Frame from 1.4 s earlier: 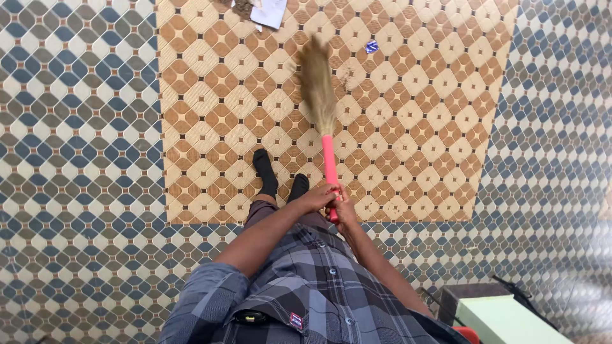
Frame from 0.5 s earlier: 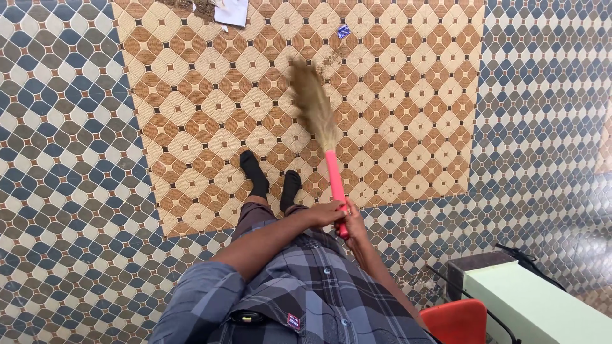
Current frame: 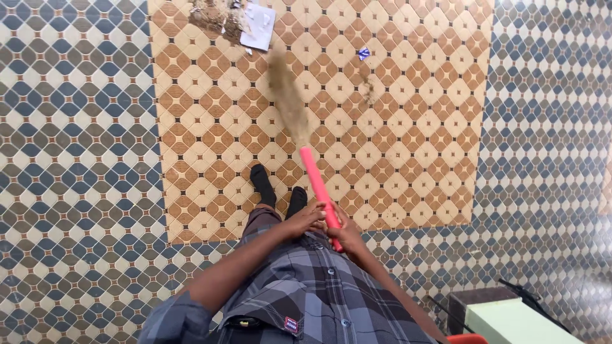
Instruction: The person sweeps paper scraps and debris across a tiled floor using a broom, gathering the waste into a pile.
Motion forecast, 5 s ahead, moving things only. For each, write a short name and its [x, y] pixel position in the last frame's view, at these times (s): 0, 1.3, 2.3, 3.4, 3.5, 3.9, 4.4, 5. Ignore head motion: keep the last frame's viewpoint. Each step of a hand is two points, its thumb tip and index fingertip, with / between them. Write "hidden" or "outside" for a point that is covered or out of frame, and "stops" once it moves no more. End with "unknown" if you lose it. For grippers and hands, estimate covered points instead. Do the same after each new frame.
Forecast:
grass broom with pink handle: [305, 149] [218, 138] [297, 36] [224, 37] [234, 32] [278, 9] outside outside
large white paper sheet: [258, 26] [258, 26] outside outside outside outside outside outside
bunch of small torn white paper bits: [238, 8] [238, 8] [238, 8] [238, 8] [238, 8] outside outside outside
clump of brown dirt and debris: [215, 19] [215, 19] [215, 19] [215, 19] outside outside outside [306, 11]
left hand: [323, 213]/[327, 205] [262, 175]/[266, 166] [305, 100]/[311, 100] [262, 83]/[267, 81] [271, 82]/[275, 79] [287, 71]/[295, 72] [292, 61]/[300, 58] [259, 65]/[267, 58]
right hand: [328, 234]/[333, 202] [265, 200]/[259, 181] [298, 107]/[306, 94] [252, 88]/[250, 81] [261, 91]/[261, 83] [281, 76]/[286, 68] [283, 62]/[294, 52] [250, 56]/[261, 36]

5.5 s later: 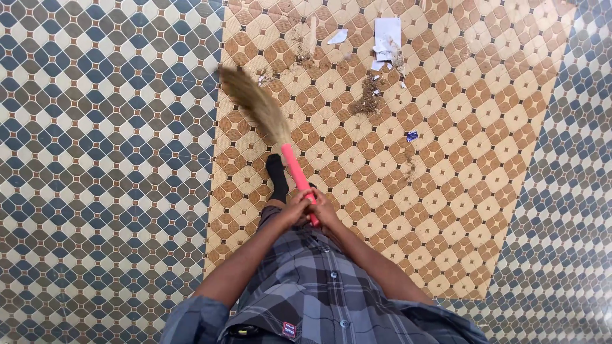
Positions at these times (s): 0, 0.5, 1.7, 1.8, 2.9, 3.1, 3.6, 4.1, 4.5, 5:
grass broom with pink handle: [286, 146] [328, 125] [281, 114] [258, 115] [322, 31] [266, 6] [270, 2] outside outside outside
triangular white paper scrap: [338, 37] [345, 15] [374, 16] stops
left hand: [311, 198]/[316, 189] [337, 208]/[343, 194] [306, 192]/[313, 179] [291, 183]/[296, 171] [319, 114]/[328, 110] [285, 92]/[294, 83] outside [266, 20]/[264, 17] [276, 53]/[274, 42] [269, 23]/[273, 9]
right hand: [307, 207]/[308, 188] [331, 213]/[343, 188] [301, 201]/[307, 176] [288, 193]/[291, 166] [315, 115]/[329, 97] [284, 85]/[286, 72] [276, 65]/[278, 58] [259, 53]/[273, 38] [263, 45]/[279, 40] [248, 12]/outside

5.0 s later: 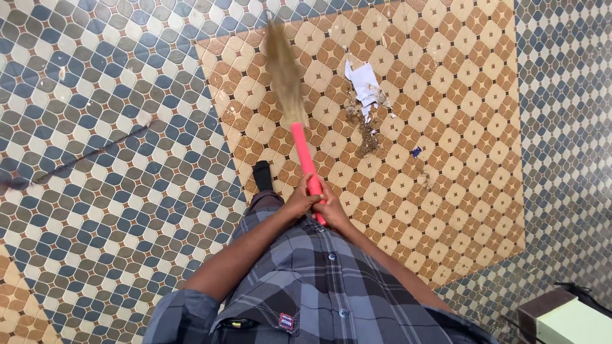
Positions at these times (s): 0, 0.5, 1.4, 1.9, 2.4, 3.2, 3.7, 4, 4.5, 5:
grass broom with pink handle: [296, 124] [291, 136] [291, 89] [383, 55] [336, 0] outside outside [383, 6] outside outside
left hand: [322, 196]/[313, 173] [312, 186]/[306, 168] [318, 138]/[300, 124] [381, 119]/[371, 98] [350, 75]/[331, 58] [353, 39]/[338, 21] [347, 62]/[334, 40] [370, 66]/[364, 47] [349, 48]/[339, 35] [346, 28]/[335, 16]
right hand: [313, 207]/[319, 178] [305, 193]/[308, 177] [314, 142]/[314, 130] [373, 122]/[372, 115] [351, 78]/[345, 66] [345, 35]/[355, 27] [341, 53]/[347, 48] [359, 58]/[370, 54] [341, 46]/[350, 37] [343, 15]/[351, 14]

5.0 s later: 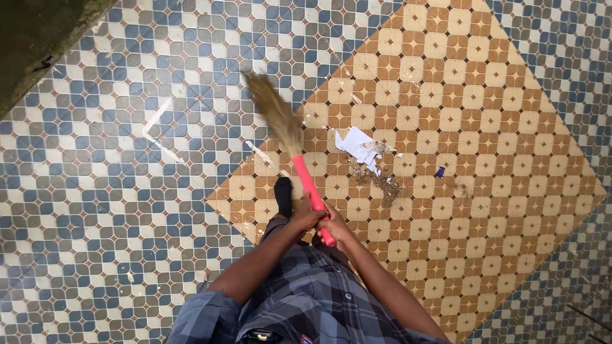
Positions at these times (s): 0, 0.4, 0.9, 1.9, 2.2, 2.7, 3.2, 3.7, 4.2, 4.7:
grass broom with pink handle: [297, 158] [315, 168] [302, 167] [305, 195] [333, 167] [317, 116] [353, 122] [388, 229] [320, 266] [362, 289]
left hand: [325, 212]/[309, 192] [332, 226]/[320, 203] [326, 222]/[310, 201] [332, 244]/[319, 225] [340, 225]/[331, 208] [322, 190]/[309, 166] [337, 179]/[332, 159] [327, 268]/[340, 242] [279, 293]/[288, 271] [298, 303]/[312, 284]
right hand: [319, 227]/[323, 201] [325, 237]/[333, 213] [322, 235]/[325, 210] [327, 259]/[328, 231] [332, 237]/[339, 213] [315, 200]/[326, 173] [329, 183]/[345, 168] [318, 262]/[342, 262] [275, 282]/[285, 279] [296, 300]/[314, 300]

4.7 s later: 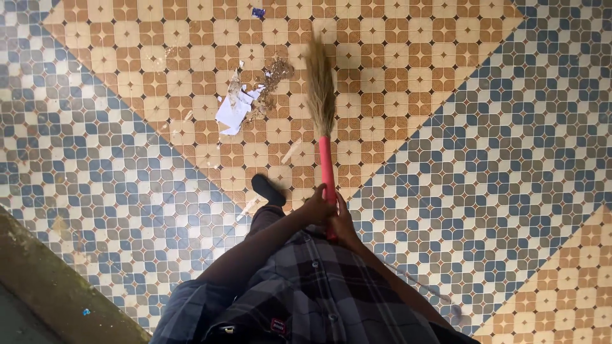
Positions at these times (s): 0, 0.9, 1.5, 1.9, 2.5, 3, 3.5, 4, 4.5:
grass broom with pink handle: [324, 139] [329, 172] [324, 181] [270, 130] [252, 201] [256, 194] [213, 205] [198, 255] [169, 242]
left hand: [333, 208]/[324, 188] [311, 251]/[317, 224] [304, 230]/[306, 225] [271, 221]/[277, 204] [236, 269]/[251, 262] [245, 259]/[257, 242] [221, 262]/[230, 248] [185, 310]/[201, 293] [156, 309]/[171, 294]
right hand: [326, 213]/[334, 190] [294, 241]/[315, 230] [293, 227]/[307, 214] [266, 219]/[278, 201] [244, 253]/[259, 238] [222, 271]/[244, 254] [187, 274]/[206, 257] [158, 311]/[181, 298] [138, 313]/[160, 299]

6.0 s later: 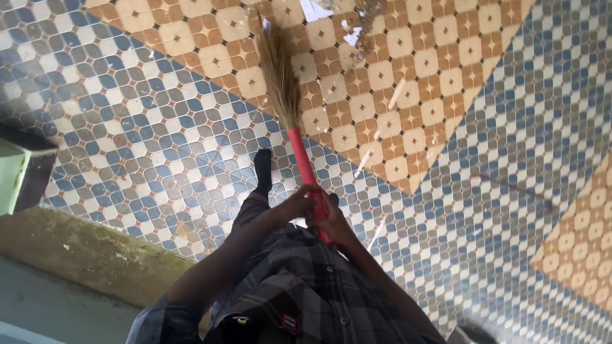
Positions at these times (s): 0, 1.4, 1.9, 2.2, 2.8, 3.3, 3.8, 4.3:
grass broom with pink handle: [294, 131] [211, 155] [231, 141] [228, 112] [188, 152] [256, 52] [284, 68] [337, 16]
triangular white paper scrap: [266, 24] [278, 34] [278, 34] [278, 34] [278, 34] [278, 34] [278, 34] hidden
left hand: [315, 202]/[319, 188] [268, 200]/[268, 187] [279, 172]/[279, 167] [273, 169]/[277, 158] [241, 167]/[243, 162] [297, 130]/[301, 113] [319, 132]/[326, 122] [343, 99]/[340, 92]
right hand: [312, 225]/[319, 189] [272, 221]/[262, 186] [272, 200]/[270, 173] [264, 193]/[262, 161] [241, 188]/[231, 166] [288, 120]/[287, 102] [315, 115]/[312, 106] [343, 103]/[348, 90]

